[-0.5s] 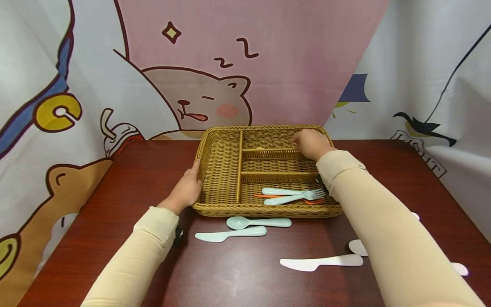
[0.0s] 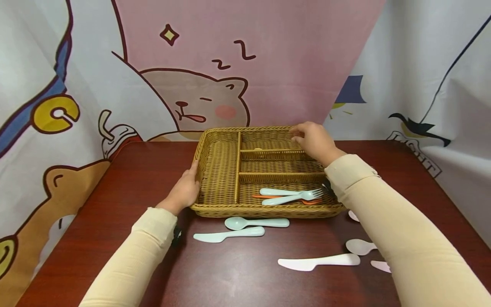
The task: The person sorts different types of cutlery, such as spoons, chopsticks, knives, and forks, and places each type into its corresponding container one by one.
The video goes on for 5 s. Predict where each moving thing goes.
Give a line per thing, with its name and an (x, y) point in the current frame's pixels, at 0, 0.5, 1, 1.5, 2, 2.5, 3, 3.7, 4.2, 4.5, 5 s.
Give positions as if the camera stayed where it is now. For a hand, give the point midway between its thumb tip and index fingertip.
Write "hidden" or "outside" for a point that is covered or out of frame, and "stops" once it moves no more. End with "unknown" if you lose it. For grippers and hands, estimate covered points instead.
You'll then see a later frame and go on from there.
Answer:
right hand: (297, 136) (299, 137) (299, 159) (296, 186) (285, 214) (280, 229) (278, 234) (278, 231) (283, 232) stops

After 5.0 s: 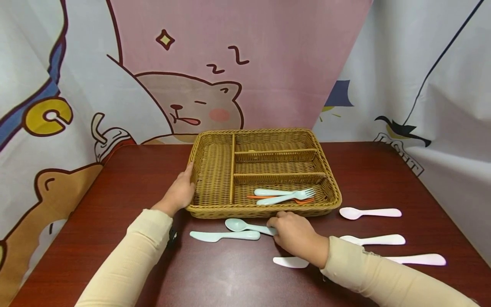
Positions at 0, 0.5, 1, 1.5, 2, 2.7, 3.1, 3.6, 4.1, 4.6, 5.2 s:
mint green plastic spoon: (255, 228) (256, 229) (259, 218) (267, 184) (273, 155) (270, 142) (271, 139) (270, 142) (270, 147) stops
right hand: (278, 232) (280, 234) (285, 222) (291, 189) (294, 161) (290, 147) (291, 144) (289, 144) (291, 147) (291, 146) (289, 140)

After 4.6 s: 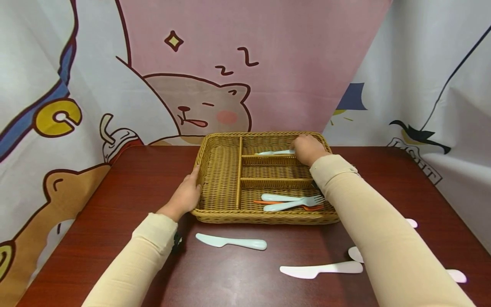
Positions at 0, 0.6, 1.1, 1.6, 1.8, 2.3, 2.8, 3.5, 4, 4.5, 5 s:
right hand: (300, 150) (299, 144) (305, 138) (324, 144) (332, 148) (348, 161) (367, 177) (381, 196) (396, 211) (399, 222) (398, 226)

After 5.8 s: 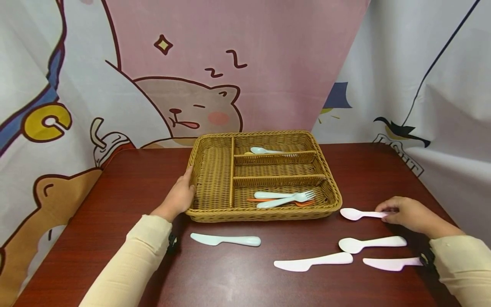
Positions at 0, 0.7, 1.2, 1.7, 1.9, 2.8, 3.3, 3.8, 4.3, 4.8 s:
pale pink plastic spoon: (371, 214) (375, 193) (365, 181) (342, 168) (334, 164) (299, 148) (287, 146) (280, 144) (275, 145) (271, 147)
right hand: (387, 218) (393, 201) (382, 188) (359, 175) (350, 170) (318, 153) (305, 149) (297, 147) (293, 146) (289, 146)

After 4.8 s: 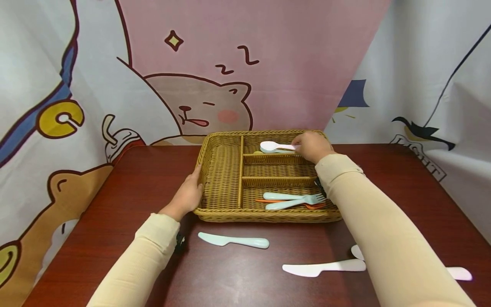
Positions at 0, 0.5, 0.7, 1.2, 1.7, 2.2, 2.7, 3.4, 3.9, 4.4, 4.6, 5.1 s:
white plastic spoon: (357, 252) (357, 252) (357, 252) (357, 252) (357, 252) (357, 252) (357, 252) (357, 252) (357, 252) (357, 252) (357, 252) (404, 260)
right hand: (300, 146) (298, 149) (299, 148) (301, 145) (306, 141) (318, 144) (329, 159) (360, 181) (382, 201) (395, 225) (400, 234) (405, 248)

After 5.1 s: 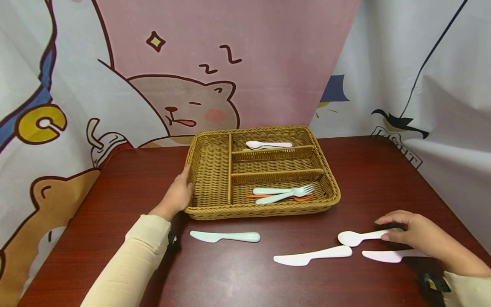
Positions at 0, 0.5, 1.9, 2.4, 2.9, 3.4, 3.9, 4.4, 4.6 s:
white plastic spoon: (371, 235) (371, 234) (362, 199) (340, 181) (316, 168) (298, 150) (283, 145) (273, 140) (272, 140)
right hand: (386, 233) (385, 237) (377, 205) (358, 186) (335, 172) (316, 155) (300, 148) (292, 143) (291, 142)

